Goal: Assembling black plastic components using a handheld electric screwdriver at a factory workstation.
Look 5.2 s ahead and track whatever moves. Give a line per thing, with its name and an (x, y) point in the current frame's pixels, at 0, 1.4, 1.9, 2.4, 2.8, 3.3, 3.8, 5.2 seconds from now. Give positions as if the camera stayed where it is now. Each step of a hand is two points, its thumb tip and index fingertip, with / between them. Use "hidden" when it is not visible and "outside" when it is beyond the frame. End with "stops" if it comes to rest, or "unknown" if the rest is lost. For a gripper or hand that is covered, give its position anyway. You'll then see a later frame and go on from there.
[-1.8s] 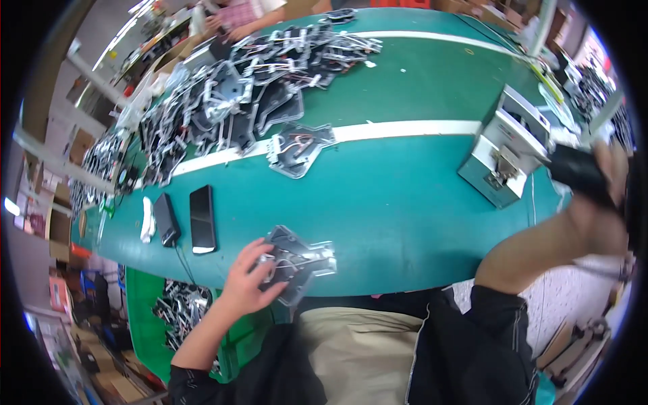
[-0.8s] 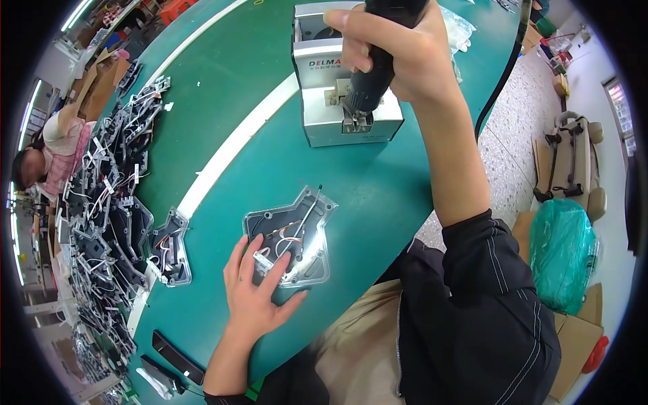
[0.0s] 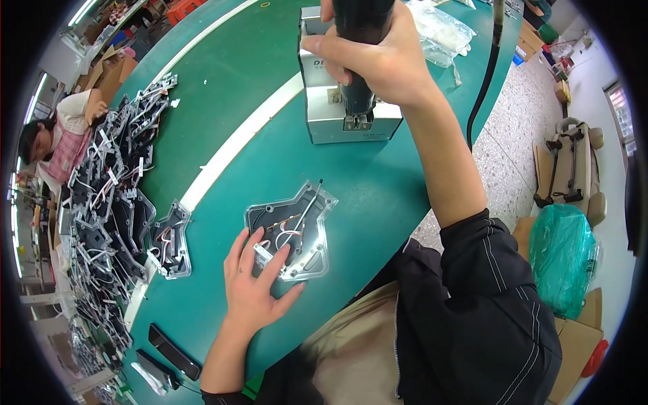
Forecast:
black electric screwdriver: (360, 35) (262, 229) (262, 231) (256, 229) (244, 230) (419, 35) (406, 36) (418, 35)
black plastic housing with clear rim and wires: (291, 235) (293, 246) (294, 246) (294, 243) (291, 245) (292, 229) (302, 235) (306, 234)
left hand: (297, 283)/(286, 248) (303, 288)/(310, 264) (303, 289)/(308, 264) (303, 288)/(309, 261) (304, 288)/(298, 266) (323, 234)/(318, 219) (303, 255)/(302, 249) (302, 257)/(300, 255)
right hand: (311, 47)/(333, 34) (252, 227)/(219, 203) (251, 237)/(224, 203) (244, 236)/(222, 194) (242, 230)/(229, 197) (399, 6)/outside (385, 56)/(396, 12) (376, 33)/(378, 8)

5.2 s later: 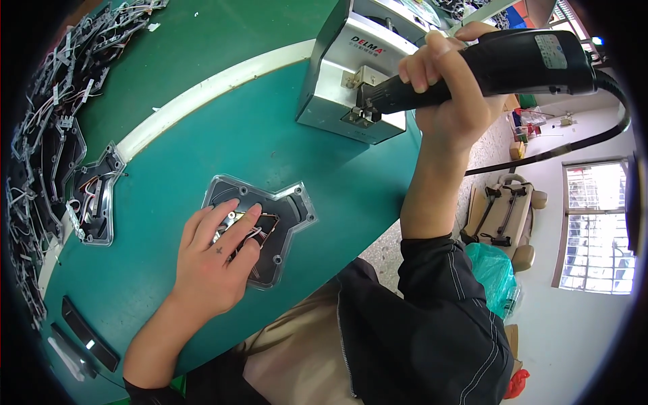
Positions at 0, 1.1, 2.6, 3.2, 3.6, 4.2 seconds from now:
black electric screwdriver: (481, 69) (294, 201) (498, 62) (463, 114) (285, 250) (277, 264)
left hand: (247, 251)/(245, 248) (260, 247)/(267, 240) (264, 277)/(257, 239) (264, 274)/(255, 229) (268, 275)/(255, 208) (274, 274)/(266, 217)
right hand: (444, 44)/(456, 25) (311, 218)/(289, 154) (475, 30)/(494, 16) (468, 97)/(473, 52) (305, 289)/(289, 236) (279, 302)/(283, 255)

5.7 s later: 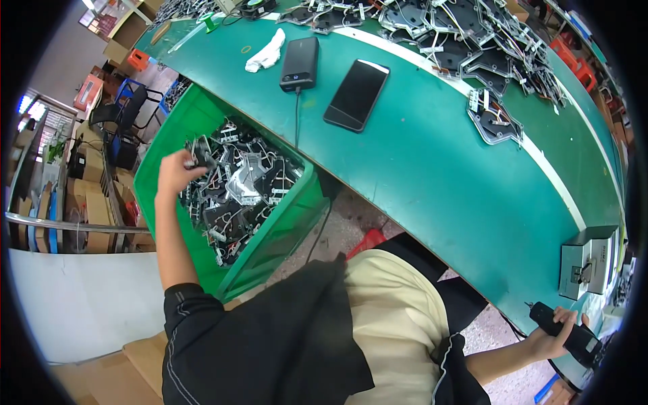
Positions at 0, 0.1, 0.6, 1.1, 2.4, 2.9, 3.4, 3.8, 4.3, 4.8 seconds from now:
black electric screwdriver: (567, 332) (565, 344) (566, 333) (587, 339) (611, 296) (609, 288) (612, 298) (610, 295) (610, 294) hidden
black plastic housing with clear rim and wires: (494, 118) (494, 118) (494, 118) (494, 118) (530, 215) (529, 215) (526, 215) (526, 215) (523, 215) (528, 214)
left hand: (204, 167)/(190, 159) (204, 170)/(190, 165) (181, 141)/(174, 139) (426, 119)/(442, 99) (501, 229)/(523, 218) (503, 231)/(522, 218) (502, 231)/(523, 220) (505, 233)/(523, 220) (504, 232)/(523, 220) (571, 284)/(578, 281)
right hand: (573, 318)/(582, 316) (572, 328)/(583, 325) (567, 313)/(581, 317) (575, 332)/(596, 316) (608, 273)/(613, 274) (612, 266)/(619, 267) unknown

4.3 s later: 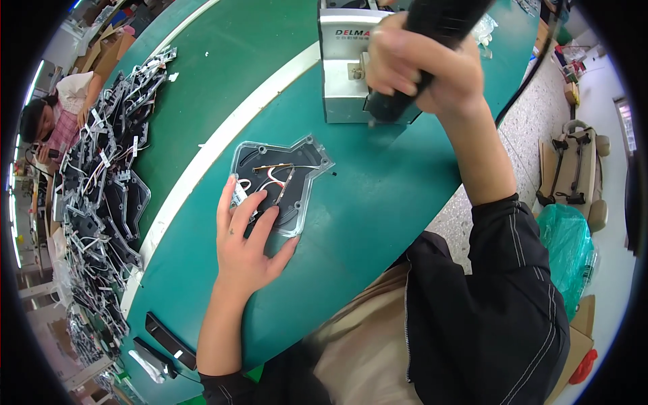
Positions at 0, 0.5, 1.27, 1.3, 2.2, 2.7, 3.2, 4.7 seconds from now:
black electric screwdriver: (430, 40) (598, 85) (523, 19) (503, 2) (433, 21) (290, 212) (327, 198) (326, 202)
black plastic housing with clear rim and wires: (276, 185) (277, 171) (277, 171) (277, 171) (289, 170) (346, 226) (341, 225) hidden
left hand: (287, 237)/(272, 212) (352, 225)/(355, 195) (298, 131)/(289, 98) (286, 165)/(275, 136) (290, 245)/(277, 201) (319, 276)/(332, 261) (317, 270)/(326, 256) unknown

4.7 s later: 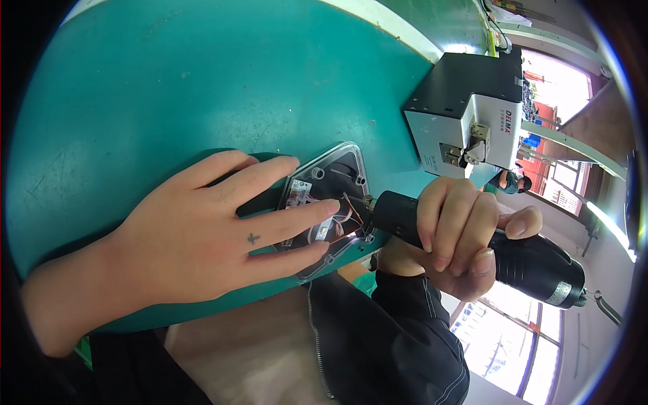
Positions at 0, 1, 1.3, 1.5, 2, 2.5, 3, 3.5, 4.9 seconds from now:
black electric screwdriver: (478, 246) (471, 248) (519, 254) (519, 287) (524, 317) (563, 244) (547, 170) (527, 175) (487, 247)
black plastic housing with clear rim and wires: hidden (324, 210) (333, 208) (337, 217) (337, 217) (337, 217) (335, 221) (305, 166) (330, 176)
right hand: (485, 265)/(530, 229) (474, 271)/(521, 239) (527, 270)/(558, 245) (527, 292)/(553, 271) (518, 315)/(538, 298) (572, 239)/(585, 209) (573, 155)/(565, 151) (549, 149)/(548, 158) (508, 300)/(554, 249)

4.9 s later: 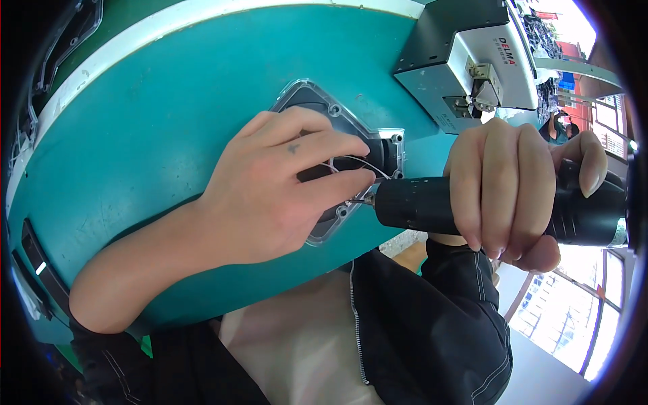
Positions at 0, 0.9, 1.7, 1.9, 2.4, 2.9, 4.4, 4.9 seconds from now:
black electric screwdriver: (506, 206) (512, 204) (519, 163) (515, 160) (534, 182) (508, 114) (506, 87) (492, 67)
left hand: (320, 186)/(359, 174) (324, 186)/(341, 181) (334, 199)/(338, 192) (334, 199)/(337, 192) (328, 187)/(340, 178) outside outside outside
right hand: (545, 276)/(596, 194) (540, 277)/(596, 195) (540, 229)/(587, 141) (530, 220)/(579, 137) (482, 204)/(561, 133) (428, 174)/(479, 88) (450, 165)/(483, 78) (448, 164)/(470, 64)

